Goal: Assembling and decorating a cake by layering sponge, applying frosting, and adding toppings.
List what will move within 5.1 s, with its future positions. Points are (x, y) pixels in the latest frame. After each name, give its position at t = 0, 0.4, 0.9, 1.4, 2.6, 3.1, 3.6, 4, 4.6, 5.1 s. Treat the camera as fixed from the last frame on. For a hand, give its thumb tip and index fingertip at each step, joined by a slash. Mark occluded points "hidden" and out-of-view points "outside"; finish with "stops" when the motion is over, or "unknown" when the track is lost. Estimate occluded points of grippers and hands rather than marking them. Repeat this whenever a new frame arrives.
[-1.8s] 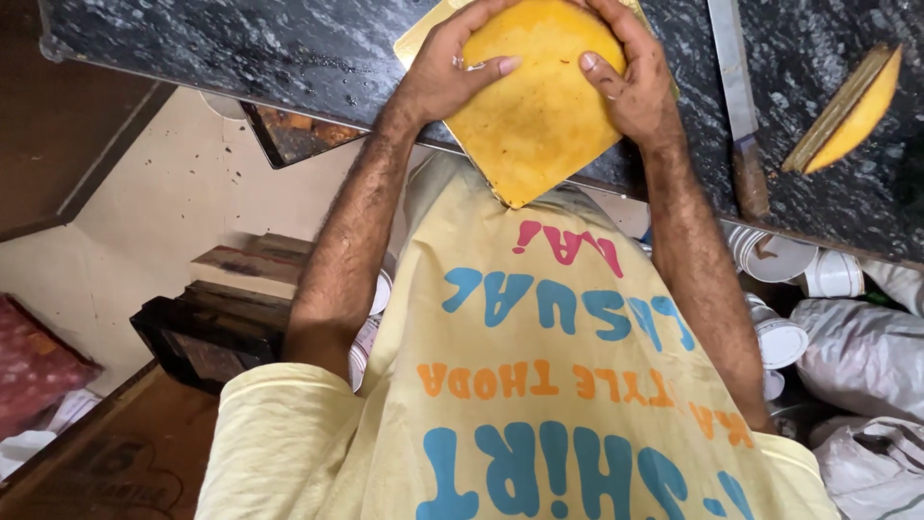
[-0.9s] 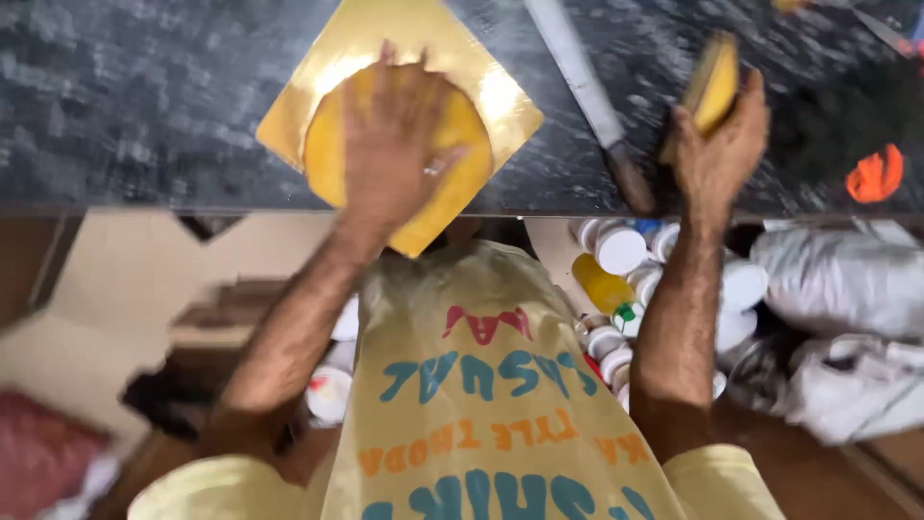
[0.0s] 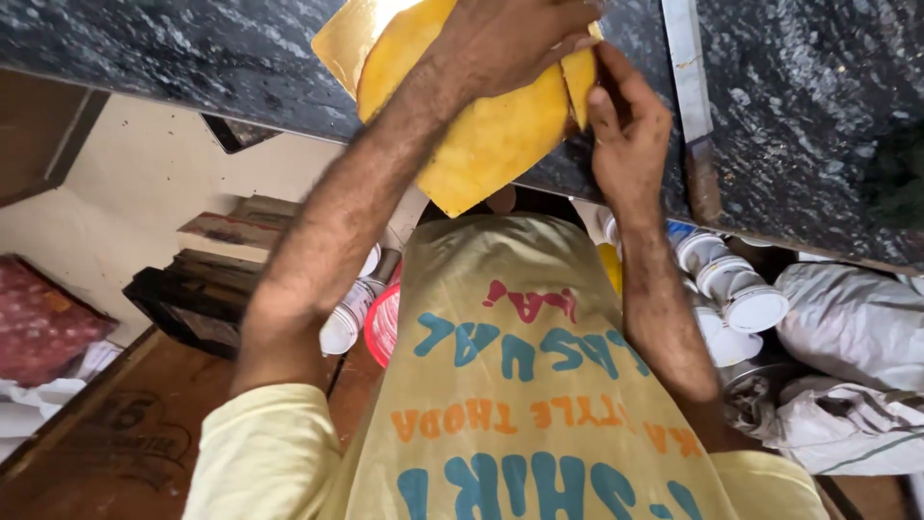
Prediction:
round yellow sponge cake: (462, 101) (462, 101) (462, 101) (463, 98) (441, 90) (460, 104) (503, 119) (515, 127) (507, 154) (510, 135)
square gold cake board: (450, 65) (450, 65) (450, 65) (450, 65) (450, 65) (450, 65) (450, 65) (450, 65) (450, 65) (490, 83)
crescent-shaped layered sponge piece: (580, 79) (602, 84) (598, 87) (552, 40) (542, 38) (563, 66) (594, 108) (591, 93) (555, 129) (568, 87)
left hand: (588, 46)/(589, 17) (597, 61)/(603, 32) (596, 64)/(602, 25) (564, 130)/(550, 56) (549, 165)/(541, 68) (558, 160)/(538, 71) (613, 86)/(613, 48) (625, 124)/(618, 50) (590, 168)/(592, 70) (464, 111)/(437, 71)
right hand: (588, 96)/(603, 52) (549, 147)/(623, 82) (607, 135)/(627, 84) (575, 34)/(553, 0) (569, 47)/outside (599, 104)/(613, 51) outside/(714, 518) outside (846, 53)/outside (656, 81)/(678, 36)

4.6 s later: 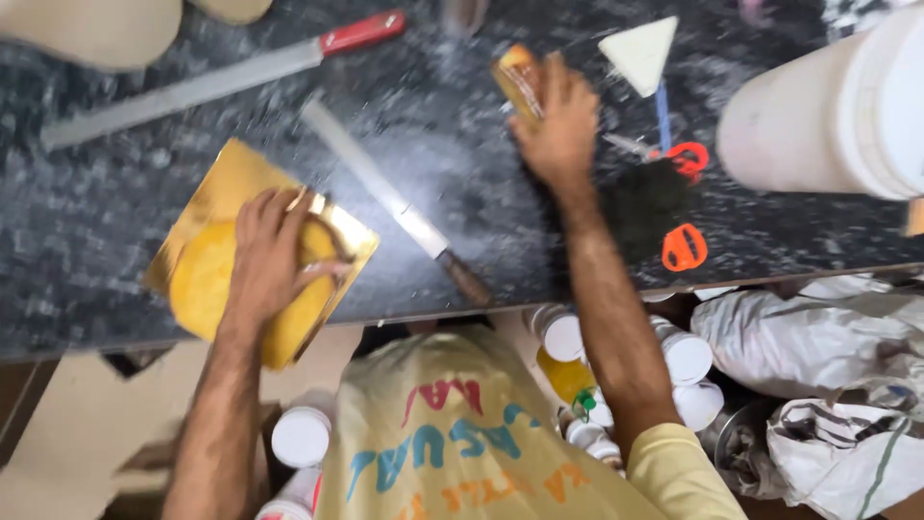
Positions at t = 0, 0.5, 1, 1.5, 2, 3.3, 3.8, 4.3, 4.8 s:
round yellow sponge cake: (248, 286) (256, 267) (225, 259) (221, 262) (220, 303) (238, 216) stops
square gold cake board: (260, 254) (275, 226) (251, 219) (242, 222) (230, 266) (247, 190) stops
crescent-shaped layered sponge piece: (321, 246) (321, 212) (295, 208) (265, 212) (273, 239) (273, 239) (273, 239) (273, 239) (331, 176)
brown-crusted sponge offcut: (521, 82) (541, 78) stops
blue-handled palette knife: hidden hidden hidden hidden (862, 219) (856, 298) outside (803, 284) (675, 275)
left hand: (346, 268)/(309, 200) (216, 264)/(176, 246) (164, 309)/(111, 306) (191, 282)/(127, 278) (165, 298)/(126, 281) (501, 204)/(494, 189) (460, 212)/(454, 201) (414, 257)/(408, 242) (331, 140)/(314, 129)
right hand: (520, 116)/(563, 56) (378, 186)/(380, 152) (314, 205)/(315, 178) (301, 233)/(309, 195) (543, 193)/(555, 161) (919, 419)/(910, 351) outside unknown

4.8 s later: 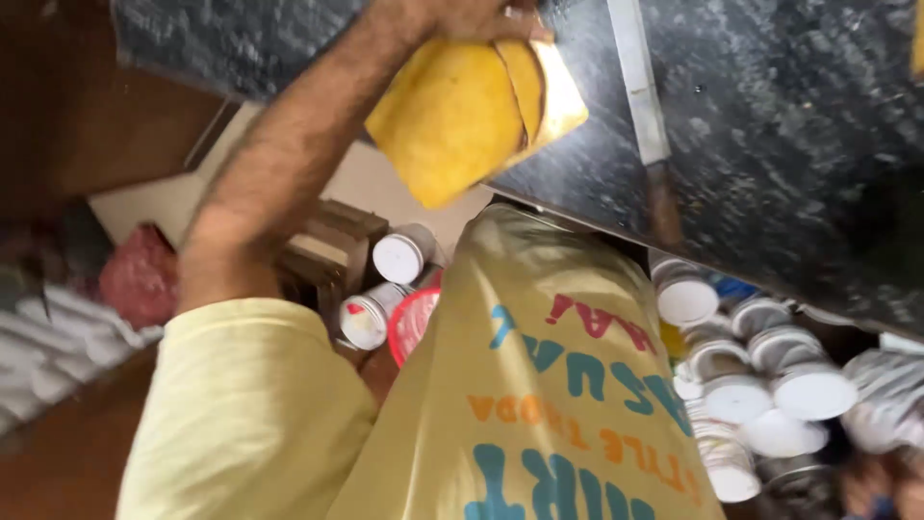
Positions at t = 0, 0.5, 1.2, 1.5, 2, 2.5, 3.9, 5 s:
crescent-shaped layered sponge piece: (523, 79) (528, 109) (592, 73) (641, 85) (639, 104) (607, 92) (372, 220) (345, 192)
blue-handled palette knife: (911, 353) (734, 273) (682, 183) (655, 151) (751, 165) (566, 254) (505, 209) (515, 232)
left hand: (547, 37)/(529, 17) (512, 123)/(519, 85) (585, 10)/(653, 40) (623, 19)/(699, 3) (654, 40)/(725, 37) (591, 24)/(652, 41) (300, 141)/(414, 156) (270, 144)/(364, 130)
right hand: (918, 452)/(918, 423) (682, 363)/(713, 337) (632, 288)/(670, 247) (619, 250)/(645, 223) (707, 268)/(735, 238) (615, 314)/(614, 289) (518, 308)/(526, 269) (523, 351)/(533, 310)

